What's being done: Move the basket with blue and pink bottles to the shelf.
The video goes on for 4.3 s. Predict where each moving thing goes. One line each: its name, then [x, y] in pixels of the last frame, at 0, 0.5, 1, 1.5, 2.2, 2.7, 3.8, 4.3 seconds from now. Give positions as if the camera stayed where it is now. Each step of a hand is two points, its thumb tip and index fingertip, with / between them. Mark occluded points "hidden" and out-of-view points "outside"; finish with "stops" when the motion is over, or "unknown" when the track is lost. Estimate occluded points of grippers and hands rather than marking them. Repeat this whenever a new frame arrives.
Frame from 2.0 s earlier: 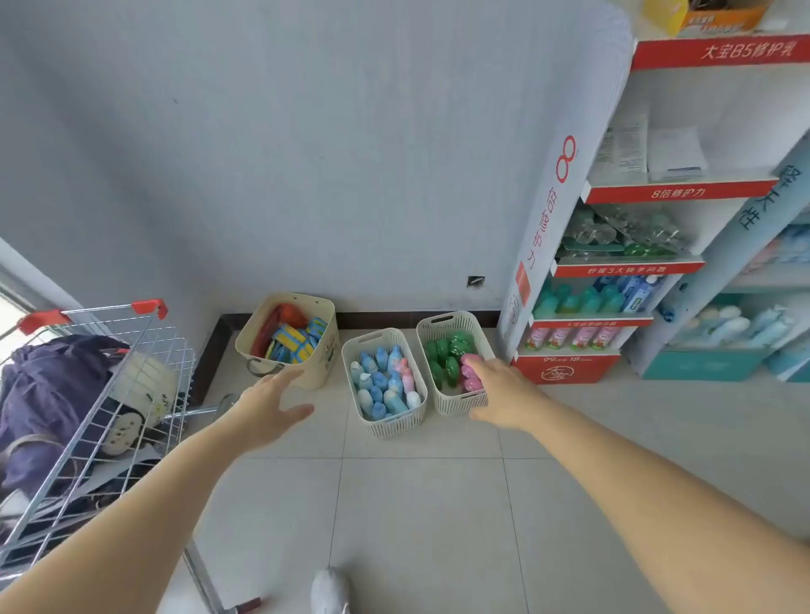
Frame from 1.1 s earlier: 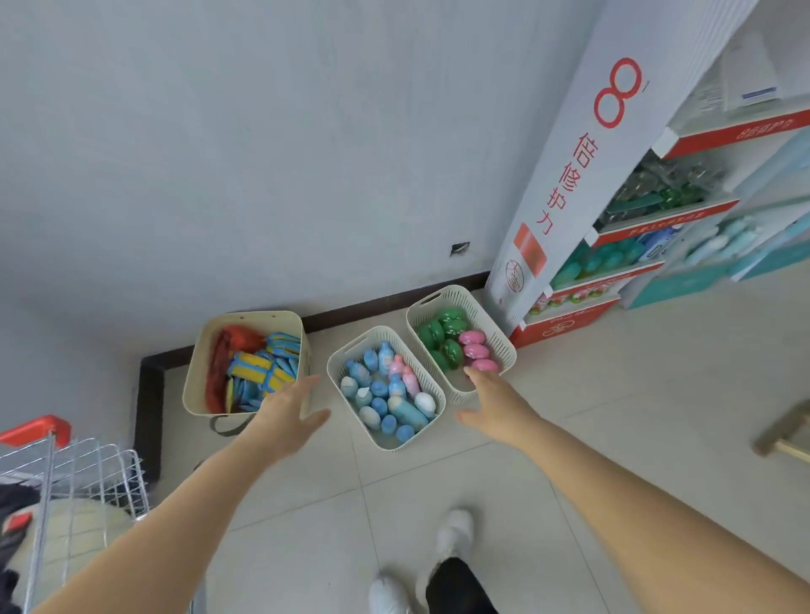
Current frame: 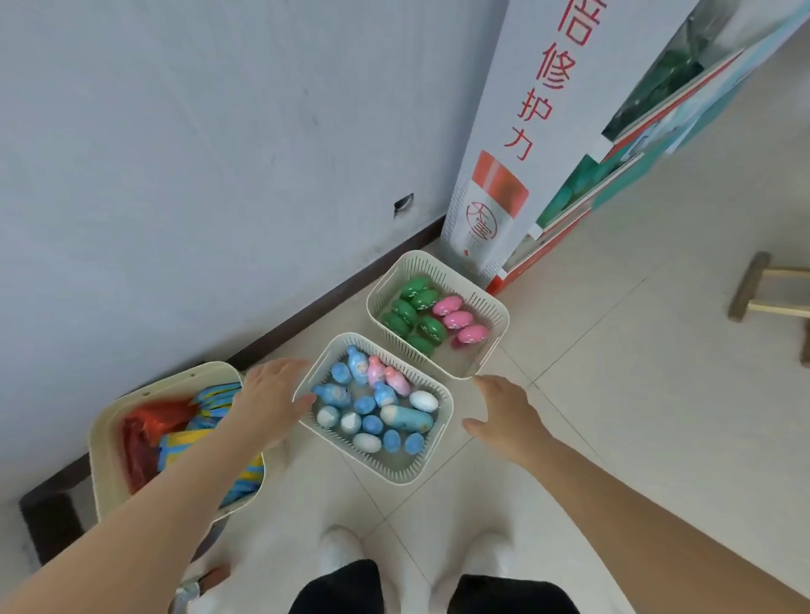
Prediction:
white basket of blue and pink bottles: [373, 408] [373, 408] [373, 408] [369, 411] [391, 430] [408, 440] [611, 500] [803, 456]
light blue bottle with white cap and green label: [423, 401] [423, 401] [423, 401] [423, 401] [439, 411] [456, 416] [697, 455] outside
left hand: [311, 389]/[309, 355] [338, 383]/[333, 360] [328, 378]/[314, 357] [330, 356]/[323, 363] [343, 384]/[337, 400] [355, 395]/[359, 411] [491, 376]/[494, 414] [674, 304]/[673, 343]
right hand: [462, 416]/[471, 372] [430, 427]/[436, 397] [439, 413]/[460, 392] [453, 412]/[429, 424] [475, 417]/[460, 436] [492, 420]/[478, 441] outside outside

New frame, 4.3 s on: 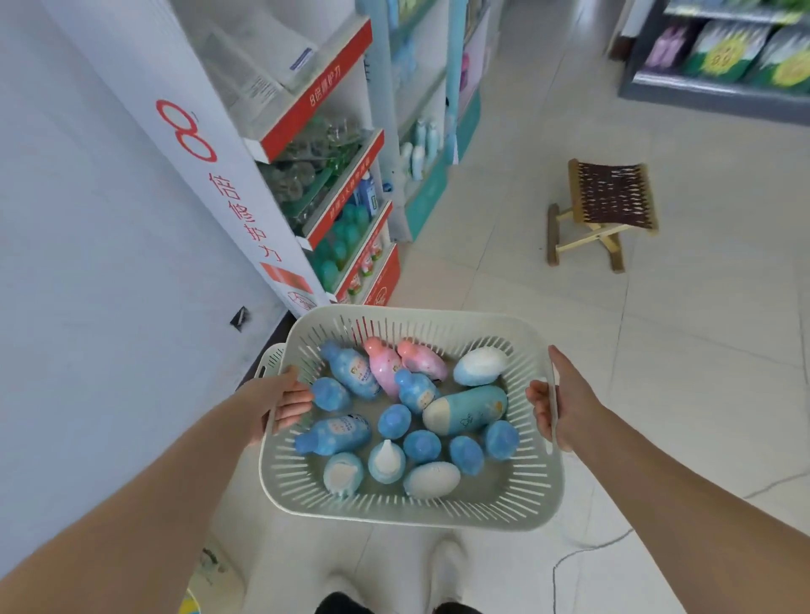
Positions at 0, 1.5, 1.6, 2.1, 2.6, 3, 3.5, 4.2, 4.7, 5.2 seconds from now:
white basket of blue and pink bottles: [413, 415] [507, 183] [514, 171] [501, 143] [485, 149] [477, 190] [458, 225] [449, 229] [449, 229] [445, 238]
light blue bottle with white cap and green label: [481, 367] [558, 132] [560, 118] [528, 89] [502, 97] [487, 144] [465, 187] [449, 194] [448, 193] [452, 183]
left hand: [300, 367]/[308, 390] [433, 143]/[442, 157] [438, 134]/[448, 148] [431, 118]/[439, 121] [427, 134]/[435, 136] [428, 183]/[437, 185] [418, 224]/[426, 227] [417, 228]/[424, 235] [419, 230]/[413, 242] [423, 214]/[415, 221]
right hand: [549, 344]/[534, 387] [605, 105]/[597, 126] [605, 91]/[596, 113] [559, 63]/[553, 85] [525, 79]/[524, 94] [504, 126]/[506, 140] [476, 171]/[478, 182] [455, 172]/[458, 182] [463, 183]/[463, 182] [463, 173]/[458, 166]

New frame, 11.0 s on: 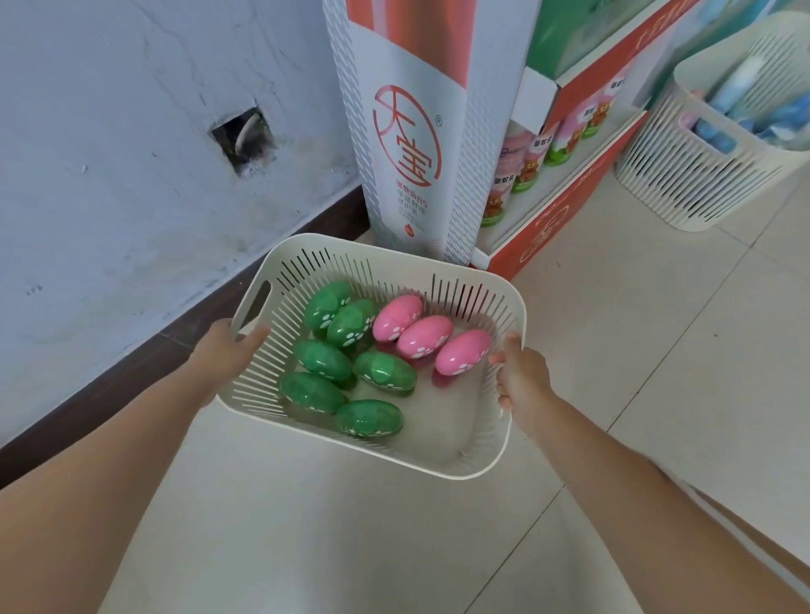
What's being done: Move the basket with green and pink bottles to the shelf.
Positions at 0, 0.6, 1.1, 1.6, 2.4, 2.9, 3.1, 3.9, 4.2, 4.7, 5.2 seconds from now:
white basket of green and pink bottles: [373, 356] [391, 382] [431, 392] [497, 425] hidden hidden hidden hidden hidden hidden hidden
left hand: [267, 324]/[246, 331] [257, 328]/[264, 370] [306, 340]/[322, 352] [302, 351]/[325, 377] unknown
right hand: [513, 331]/[489, 357] [527, 332]/[510, 363] [561, 335]/[544, 366] [693, 336]/[669, 377] unknown

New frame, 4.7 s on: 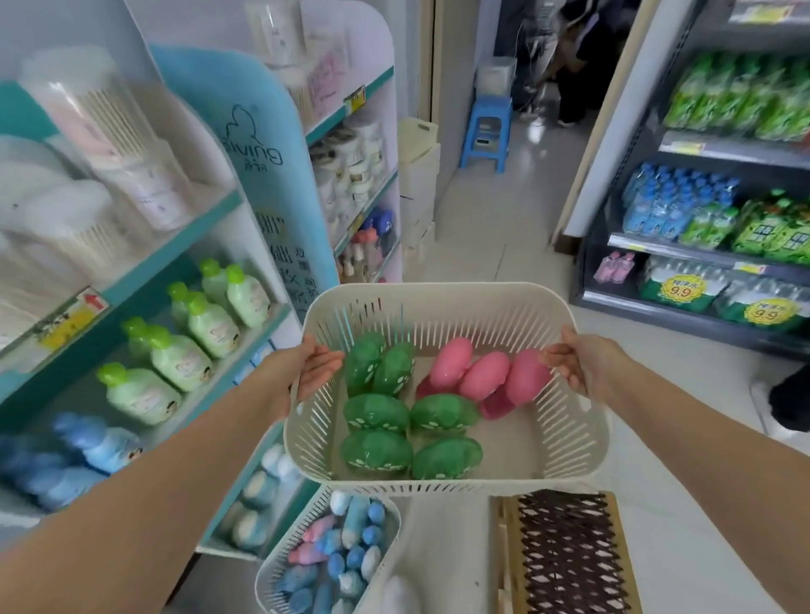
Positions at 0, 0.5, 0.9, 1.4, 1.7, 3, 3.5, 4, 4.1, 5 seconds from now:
white basket of green and pink bottles: [445, 387] [452, 327] [468, 303] [472, 291] [474, 308] [440, 367] [444, 357] [424, 351] stops
left hand: [317, 334]/[331, 352] [351, 257]/[360, 272] [391, 236]/[399, 248] [402, 234]/[412, 244] [410, 254]/[418, 262] [402, 330]/[407, 337] [408, 342]/[399, 336] [419, 332]/[413, 324] [419, 332]/[412, 324] [372, 485]/[355, 476]
right hand: [563, 328]/[551, 351] [551, 276]/[540, 292] [552, 248]/[543, 262] [534, 234]/[529, 247] [529, 259]/[522, 269] [485, 340]/[480, 344] [482, 346]/[482, 348] [465, 327]/[465, 328] [453, 325]/[451, 325] [407, 407]/[394, 397]

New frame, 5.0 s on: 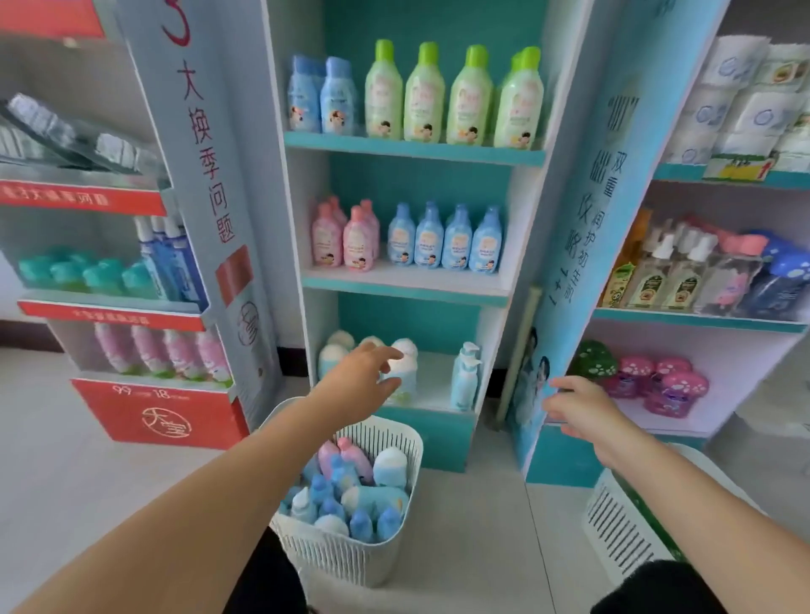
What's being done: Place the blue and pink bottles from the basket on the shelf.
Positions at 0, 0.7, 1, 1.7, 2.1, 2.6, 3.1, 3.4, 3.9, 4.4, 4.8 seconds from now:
light blue bottle with white cap and green label: [390, 468] [390, 468] [390, 468] [390, 468] [390, 468] [384, 468] [380, 450] [377, 420] [395, 396] [430, 383] [435, 366]
left hand: [400, 376]/[404, 350] [352, 404]/[355, 383] [346, 408]/[349, 387] [320, 418]/[321, 402] [338, 424]/[333, 408] [333, 430]/[333, 417] [346, 427]/[353, 415] [375, 434]/[370, 402] [401, 404]/[390, 377] [390, 382]/[390, 354] [392, 376]/[387, 351]
right hand: [543, 403]/[544, 381] [422, 411]/[426, 393] [401, 414]/[403, 395] [379, 425]/[375, 406] [381, 461]/[374, 442] [396, 465]/[386, 453] [388, 441]/[386, 432] [385, 410]/[384, 400] [390, 399]/[392, 371] [430, 385]/[430, 364] [434, 368]/[435, 347]

